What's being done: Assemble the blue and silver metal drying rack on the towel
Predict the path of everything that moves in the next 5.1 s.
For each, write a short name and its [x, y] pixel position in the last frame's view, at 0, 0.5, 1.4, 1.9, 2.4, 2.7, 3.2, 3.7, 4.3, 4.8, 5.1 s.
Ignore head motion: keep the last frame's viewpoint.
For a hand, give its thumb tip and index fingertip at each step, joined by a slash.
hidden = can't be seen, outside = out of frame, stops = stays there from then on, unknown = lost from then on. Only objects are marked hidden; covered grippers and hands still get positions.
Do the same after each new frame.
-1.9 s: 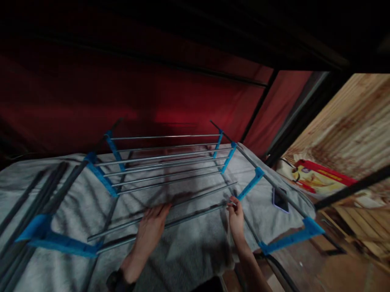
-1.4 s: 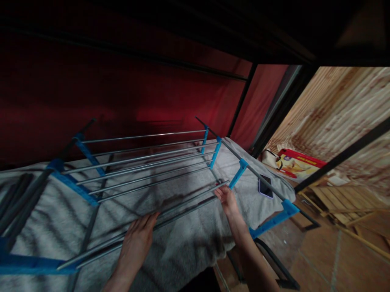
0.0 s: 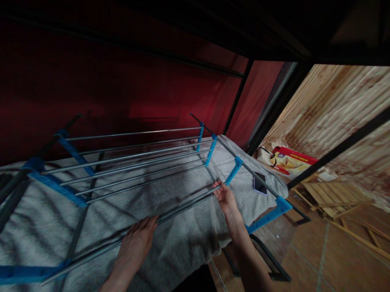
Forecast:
silver metal rod: [157, 220] [160, 218] [168, 219] [167, 217] [166, 217] [160, 218] stops
right hand: [220, 182]/[221, 184] [215, 190]/[216, 189] unknown

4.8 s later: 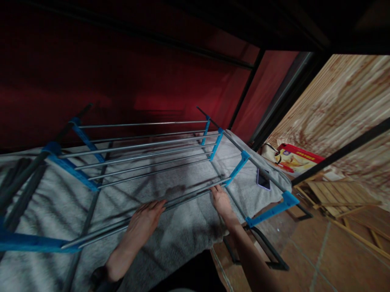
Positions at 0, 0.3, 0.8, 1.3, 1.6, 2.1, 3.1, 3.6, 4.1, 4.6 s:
left hand: [161, 208]/[166, 204] [161, 208]/[166, 202] [161, 208]/[166, 203] [160, 208]/[166, 202] [163, 210]/[168, 206] [163, 212]/[167, 211] [77, 262]/[54, 261] [120, 276]/[125, 255] [117, 282]/[121, 257] [120, 274]/[121, 252]
right hand: [215, 194]/[208, 188] [215, 193]/[208, 188] [216, 193]/[208, 188] [216, 193]/[208, 188] [215, 196]/[210, 190] [209, 205]/[207, 197] [186, 214]/[178, 208] [196, 228]/[193, 216] [198, 230]/[192, 219] [204, 218]/[203, 206]

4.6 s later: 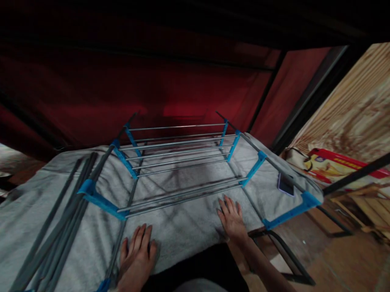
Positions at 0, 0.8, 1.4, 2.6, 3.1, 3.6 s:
left hand: [152, 244]/[152, 228] [128, 218]/[113, 214] [124, 213]/[124, 211] [161, 215]/[158, 206] [166, 203]/[167, 199] [163, 209]/[165, 200]
right hand: [221, 213]/[220, 202] [181, 204]/[173, 198] [180, 203]/[172, 201] [250, 188]/[255, 179] unknown

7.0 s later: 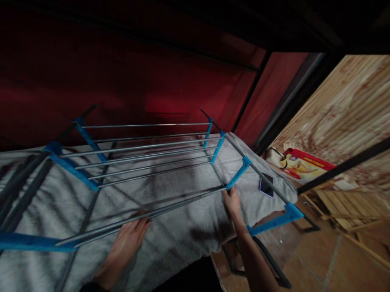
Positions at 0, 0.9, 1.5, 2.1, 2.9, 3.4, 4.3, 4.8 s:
silver metal rod: [158, 211] [159, 211] [159, 205] [185, 199] [185, 199] [185, 199] [185, 199] [160, 207]
left hand: [146, 226]/[151, 217] [156, 216]/[159, 210] [156, 210]/[159, 206] [161, 203]/[163, 195] [206, 165]/[210, 159] [206, 165]/[210, 161] [200, 174]/[206, 168] [167, 207]/[174, 199]
right hand: [225, 190]/[226, 189] [231, 196]/[228, 189] [230, 197]/[227, 192] [230, 196]/[227, 191] [229, 197]/[226, 196] [228, 198]/[225, 196] [228, 194]/[227, 195] [215, 206]/[213, 197]

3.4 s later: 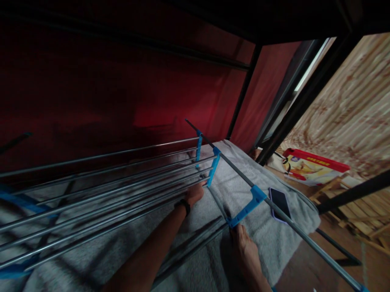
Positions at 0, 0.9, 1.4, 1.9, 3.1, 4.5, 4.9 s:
silver metal rod: [177, 261] [177, 261] [134, 288] [129, 290] stops
blue and silver drying rack: [149, 201] [143, 206] [141, 206] [141, 206] [141, 206] [144, 205] [144, 205]
left hand: [202, 189]/[206, 181] [196, 206]/[203, 195] [148, 279]/[160, 256] [148, 272]/[160, 255] [157, 286]/[176, 259] [160, 277]/[175, 259] [160, 275]/[174, 258]
right hand: [236, 236]/[232, 232] [236, 232]/[234, 232] [221, 254]/[215, 241] [218, 245]/[211, 228] [223, 244]/[217, 231] [235, 237]/[231, 221] [235, 237]/[230, 222]

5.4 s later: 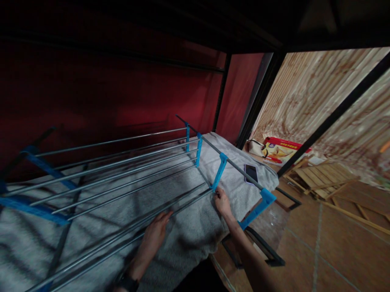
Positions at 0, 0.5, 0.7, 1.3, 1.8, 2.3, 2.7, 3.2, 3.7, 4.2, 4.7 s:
silver metal rod: [144, 221] [144, 221] [144, 221] [144, 221] [144, 221] [144, 221] [144, 221] [136, 226] [133, 227] stops
blue and silver drying rack: [147, 179] [147, 181] [142, 182] [146, 184] [146, 187] [144, 186] [143, 186] [141, 182] stops
left hand: [165, 220]/[173, 213] [164, 223]/[173, 213] [159, 233]/[172, 217] [127, 253]/[130, 243] [132, 250]/[130, 249] [129, 251]/[130, 250] [127, 258]/[134, 244] [140, 230]/[152, 216] [154, 255]/[169, 238] [152, 259]/[163, 243] [129, 290]/[125, 267]
right hand: [216, 197]/[214, 187] [215, 199]/[214, 189] [215, 200]/[216, 190] [215, 200]/[220, 191] [214, 200]/[218, 190] [212, 202]/[217, 189] [213, 200]/[219, 191] [212, 200]/[217, 189] [213, 200]/[217, 189] [207, 209]/[206, 202] [204, 219]/[203, 209]

